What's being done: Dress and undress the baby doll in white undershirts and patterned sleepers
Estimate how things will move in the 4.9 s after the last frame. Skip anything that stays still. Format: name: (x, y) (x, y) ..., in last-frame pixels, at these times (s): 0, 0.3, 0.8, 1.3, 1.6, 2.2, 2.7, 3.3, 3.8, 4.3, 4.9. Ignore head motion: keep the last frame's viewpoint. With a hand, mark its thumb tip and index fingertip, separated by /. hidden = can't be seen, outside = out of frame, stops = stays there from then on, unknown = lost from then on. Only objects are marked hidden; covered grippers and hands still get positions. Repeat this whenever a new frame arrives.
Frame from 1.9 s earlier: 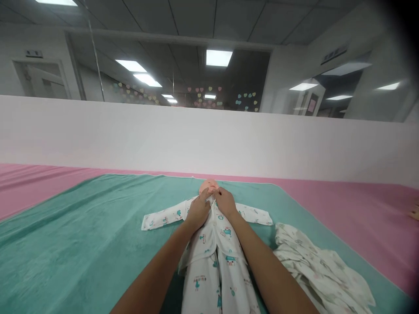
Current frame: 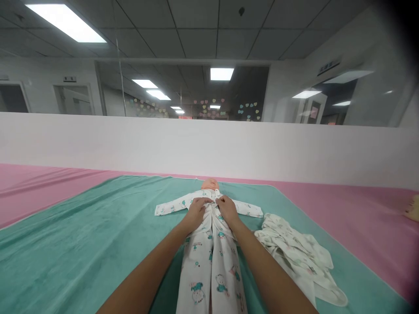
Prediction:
patterned sleeper top: (209, 209) (210, 211) (211, 211) (211, 211) (212, 212) (217, 212) (209, 211) stops
left hand: (203, 208)/(212, 200) (204, 208)/(215, 206) (208, 210)/(214, 212) (210, 210)/(215, 213) (211, 211)/(216, 213) (199, 204)/(199, 204) (159, 207)/(160, 204) (182, 208)/(176, 200) (182, 206)/(177, 200) (179, 209)/(177, 201) (183, 207)/(182, 193)
right hand: (219, 200)/(220, 205) (216, 202)/(219, 209) (212, 216)/(216, 219) (216, 219)/(217, 223) (218, 214)/(218, 218) (248, 214)/(247, 219) (264, 216)/(266, 219) (191, 200)/(192, 197) (184, 202)/(186, 204) stops

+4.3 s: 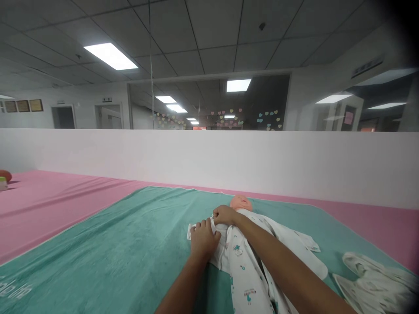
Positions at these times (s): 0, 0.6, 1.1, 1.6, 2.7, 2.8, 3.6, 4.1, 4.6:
baby doll: (247, 242) (248, 244) (244, 243) (244, 249) (267, 259) (264, 258) (261, 257) (258, 253) (256, 249)
patterned sleeper top: (255, 235) (255, 236) (257, 236) (257, 240) (244, 244) (241, 244) (247, 246) (247, 246) (245, 241)
left hand: (215, 232)/(211, 221) (221, 230)/(218, 213) (223, 232)/(225, 233) (223, 232)/(223, 229) (200, 221)/(204, 226) (195, 218)/(200, 220) (200, 229)/(203, 229) (200, 228)/(204, 229) (203, 227)/(204, 227)
right hand: (217, 223)/(217, 222) (217, 224)/(219, 226) (221, 232)/(216, 227) (219, 229)/(216, 224) (222, 230)/(224, 222) (217, 234)/(220, 225) (230, 226)/(231, 220) (269, 226)/(261, 216) (297, 241)/(298, 232)

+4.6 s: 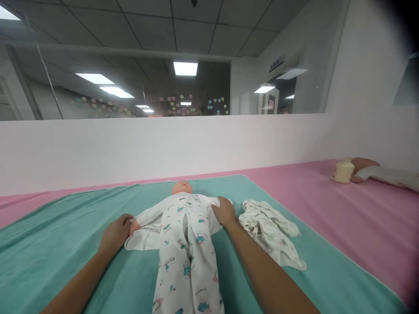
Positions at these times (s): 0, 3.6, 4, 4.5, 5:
baby doll: (184, 222) (169, 221) (173, 226) stops
patterned sleeper pants: (187, 257) (187, 257) (172, 241) (171, 239) (168, 248)
left hand: (129, 220)/(133, 220) (213, 212)/(212, 206) (183, 198)/(185, 201) (151, 218)/(153, 217) (152, 223)/(144, 228)
right hand: (214, 205)/(217, 198) (225, 192)/(226, 192) (198, 210)/(194, 205) (185, 214)/(188, 202) (183, 216)/(188, 215)

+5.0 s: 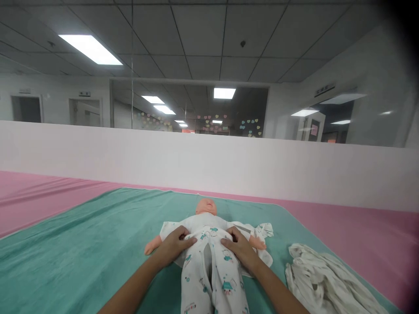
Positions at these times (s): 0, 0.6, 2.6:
patterned sleeper pants: (211, 272) (215, 289) outside
left hand: (196, 237)/(187, 241) (196, 250)/(181, 252) unknown
right hand: (224, 239)/(227, 239) (229, 243)/(238, 253) outside

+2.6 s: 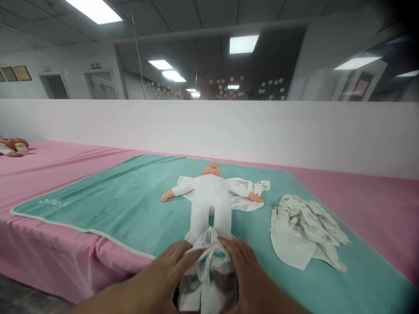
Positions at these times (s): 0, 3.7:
patterned sleeper pants: (207, 270) (176, 224)
left hand: outside/(206, 249) (179, 213)/(183, 202)
right hand: (219, 308)/(218, 241) (224, 169)/(225, 171)

